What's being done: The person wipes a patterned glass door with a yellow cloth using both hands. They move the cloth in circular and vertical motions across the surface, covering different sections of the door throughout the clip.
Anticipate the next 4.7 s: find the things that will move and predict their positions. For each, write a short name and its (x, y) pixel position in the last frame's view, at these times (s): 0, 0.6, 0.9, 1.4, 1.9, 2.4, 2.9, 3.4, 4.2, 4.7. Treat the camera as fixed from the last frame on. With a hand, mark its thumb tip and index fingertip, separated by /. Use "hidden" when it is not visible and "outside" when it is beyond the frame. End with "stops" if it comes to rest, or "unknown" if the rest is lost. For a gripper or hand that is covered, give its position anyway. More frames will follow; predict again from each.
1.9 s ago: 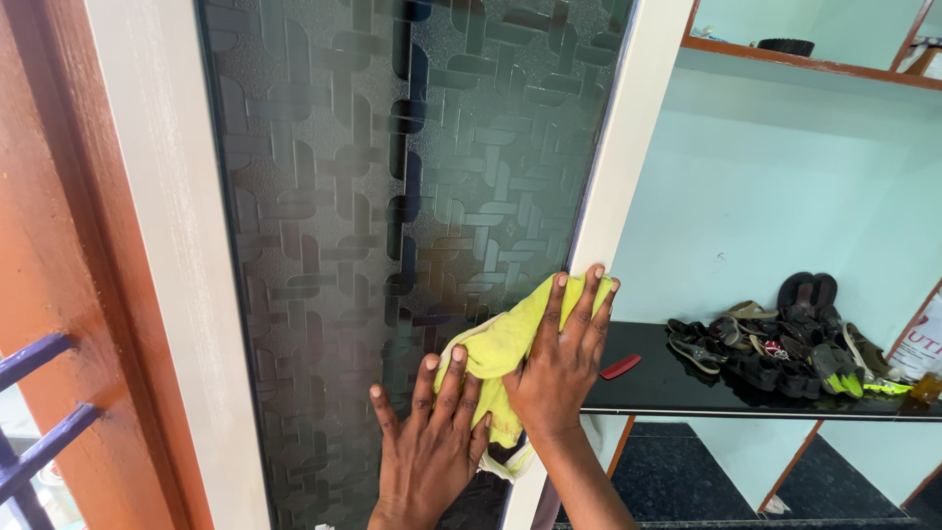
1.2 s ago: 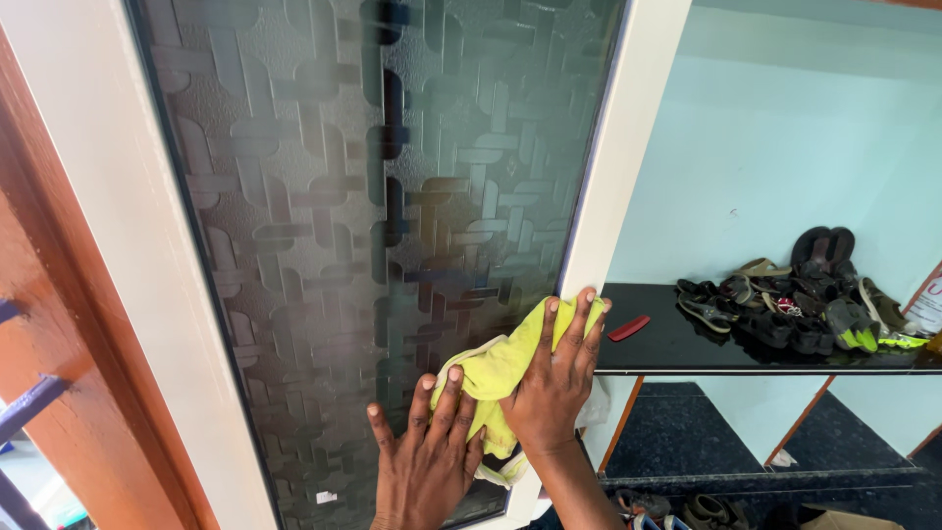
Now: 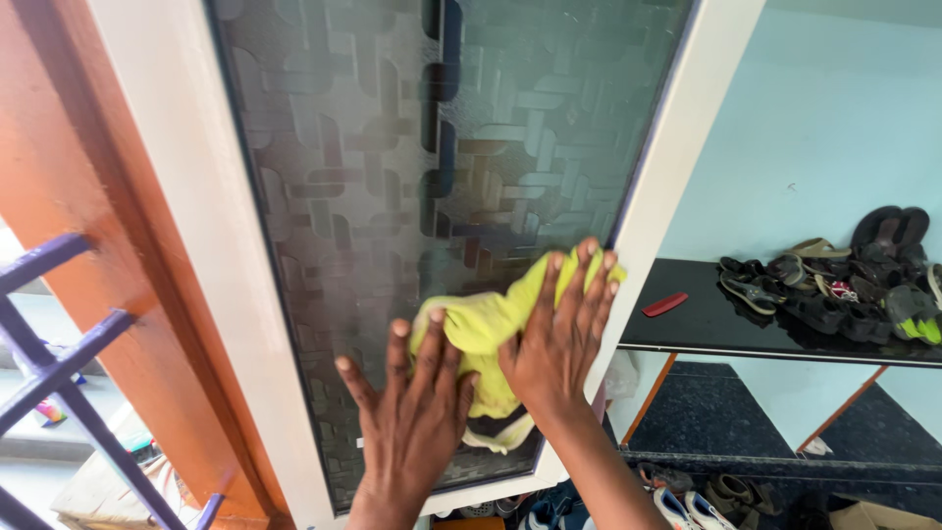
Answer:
yellow cloth: (497, 336) (293, 266) outside (246, 142) outside outside hidden outside hidden hidden
left hand: (473, 378)/(447, 334) (283, 329)/(203, 275) (210, 96)/outside (244, 225)/(131, 135) outside unknown
right hand: (520, 330)/(563, 257) (217, 277)/(206, 164) outside (154, 144)/outside outside unknown

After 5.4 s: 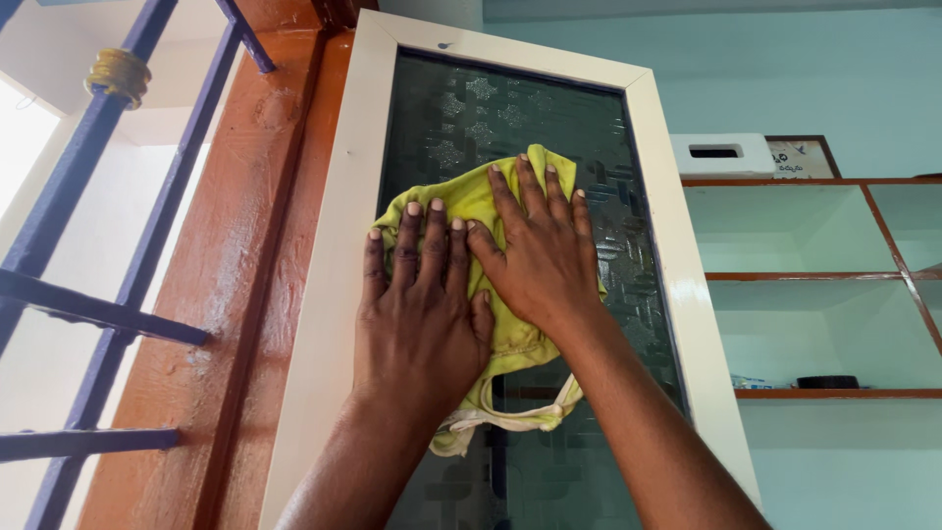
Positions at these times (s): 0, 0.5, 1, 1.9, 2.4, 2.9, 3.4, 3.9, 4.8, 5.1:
yellow cloth: (493, 272) (578, 286) (621, 304) (637, 339) (642, 353) (659, 431) (536, 401) (548, 486) (505, 526) outside
left hand: (480, 290)/(456, 219) (585, 300)/(565, 227) (630, 309)/(606, 239) (646, 350)/(626, 278) (650, 371)/(630, 297) (661, 466)/(645, 378) (538, 424)/(508, 342) outside/(499, 464) outside outside/(633, 519)
right hand: (472, 228)/(498, 170) (572, 243)/(596, 190) (615, 252)/(646, 204) (637, 287)/(650, 244) (646, 303)/(655, 261) (665, 386)/(680, 343) (538, 357)/(575, 309) (525, 476)/(526, 395) outside/(467, 444) (667, 520)/(681, 437)

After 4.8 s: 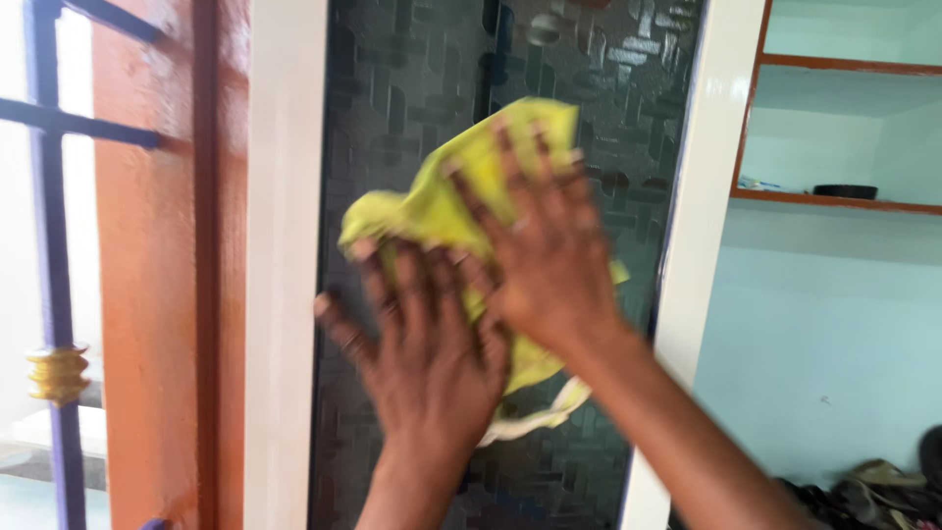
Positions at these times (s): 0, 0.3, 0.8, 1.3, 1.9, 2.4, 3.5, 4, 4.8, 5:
yellow cloth: (478, 243) (631, 275) (640, 296) (488, 305) (302, 388) (402, 459) (647, 233) (643, 352) (550, 520) (472, 441)
left hand: (486, 309)/(428, 249) (609, 324)/(594, 249) (608, 347)/(611, 267) (471, 359)/(447, 276) (312, 485)/(234, 427) outside/(373, 489) (652, 321)/(623, 240) (635, 435)/(607, 363) outside/(513, 486) (434, 474)/(429, 401)
right hand: (452, 251)/(450, 173) (625, 255)/(662, 188) (641, 278)/(671, 216) (482, 285)/(521, 222) (253, 410)/(258, 321) (354, 511)/(320, 431) (637, 218)/(680, 140) (639, 337)/(671, 267) outside/(558, 462) (474, 448)/(492, 373)

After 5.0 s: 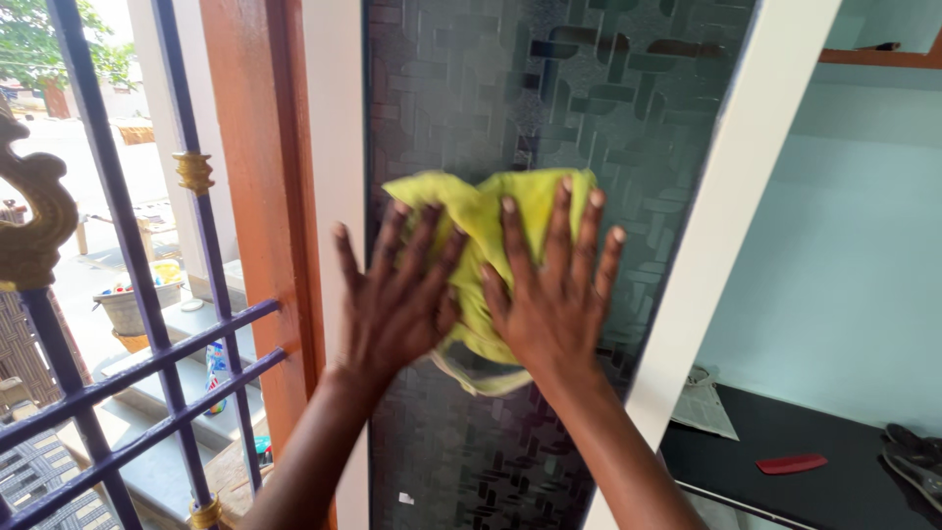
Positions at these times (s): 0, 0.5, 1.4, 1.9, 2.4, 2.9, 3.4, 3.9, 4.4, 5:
yellow cloth: (486, 262) (375, 255) (396, 393) (587, 180) (601, 15) outside outside outside outside (380, 136)
left hand: (451, 282)/(453, 225) (363, 306)/(339, 255) (393, 434)/(379, 396) (559, 185)/(539, 122) outside outside outside outside (371, 40)/outside (360, 170)/(315, 102)
right hand: (486, 267)/(510, 205) (366, 268)/(369, 210) (393, 418)/(386, 356) (581, 183)/(605, 110) outside outside outside outside outside (369, 151)/(352, 80)

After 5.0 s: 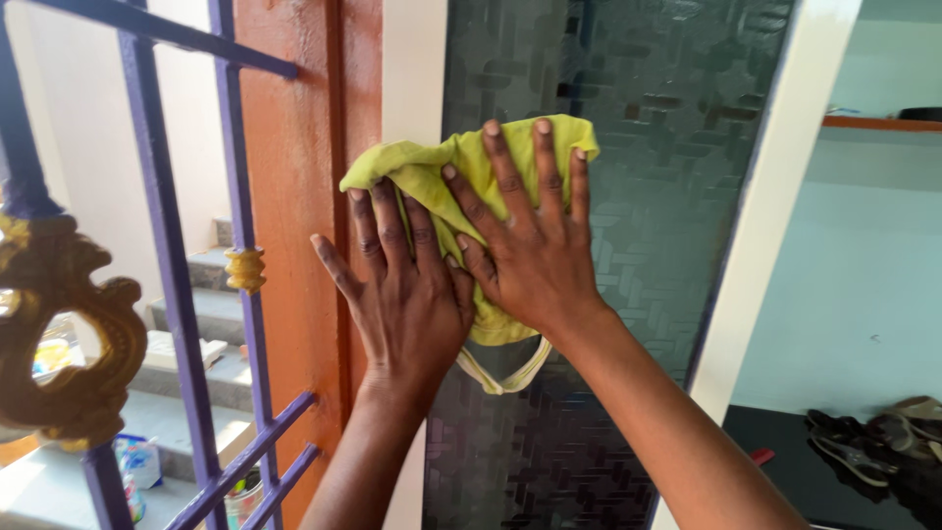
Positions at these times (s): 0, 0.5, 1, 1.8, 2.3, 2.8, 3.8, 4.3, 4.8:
yellow cloth: (471, 218) (486, 169) (528, 88) outside outside outside outside outside (729, 69)
left hand: (452, 251)/(404, 188) (458, 216)/(412, 146) (508, 122)/(457, 41) outside outside outside outside (727, 73)/outside (720, 136)/(701, 80)
right hand: (457, 231)/(443, 166) (474, 179)/(464, 112) (512, 106)/(497, 36) outside outside outside outside outside (761, 41)/outside

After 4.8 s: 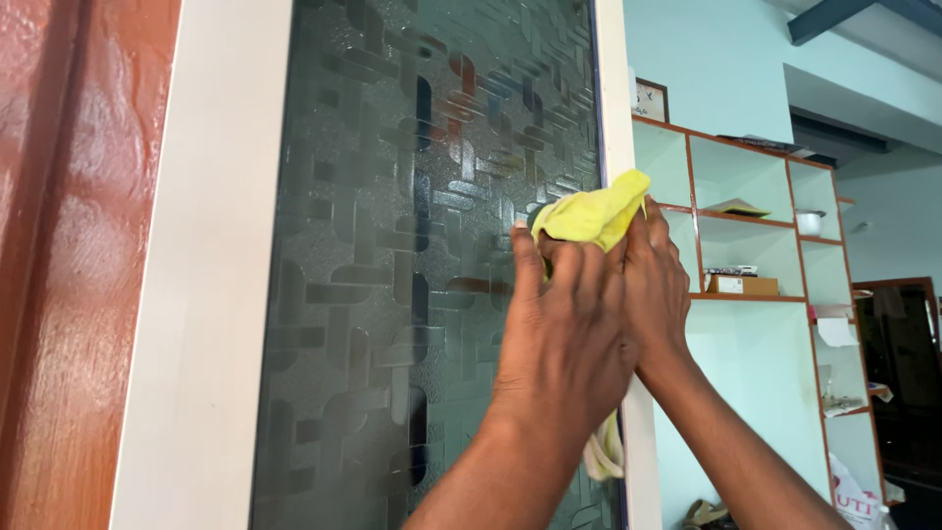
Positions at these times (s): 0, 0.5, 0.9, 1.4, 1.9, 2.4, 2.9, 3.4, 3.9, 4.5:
yellow cloth: (592, 265) (604, 315) (614, 317) (575, 247) (478, 161) (410, 119) (402, 155) (382, 222) (344, 318) (411, 451)
left hand: (621, 333)/(581, 276) (614, 316)/(605, 283) (636, 348)/(621, 260) (588, 226)/(585, 156) (486, 116)/(457, 19) (392, 98)/outside (359, 136)/(293, 8) (337, 228)/(254, 95) (311, 397)/(175, 258) outside/(272, 472)
right hand: (602, 241)/(631, 199) (606, 319)/(637, 269) (621, 410)/(647, 350) (587, 319)/(600, 268) (502, 201)/(506, 120) (430, 139)/(430, 77) (376, 113)/(387, 66) (335, 179)/(332, 126) (302, 290)/(298, 165) (376, 497)/(338, 419)

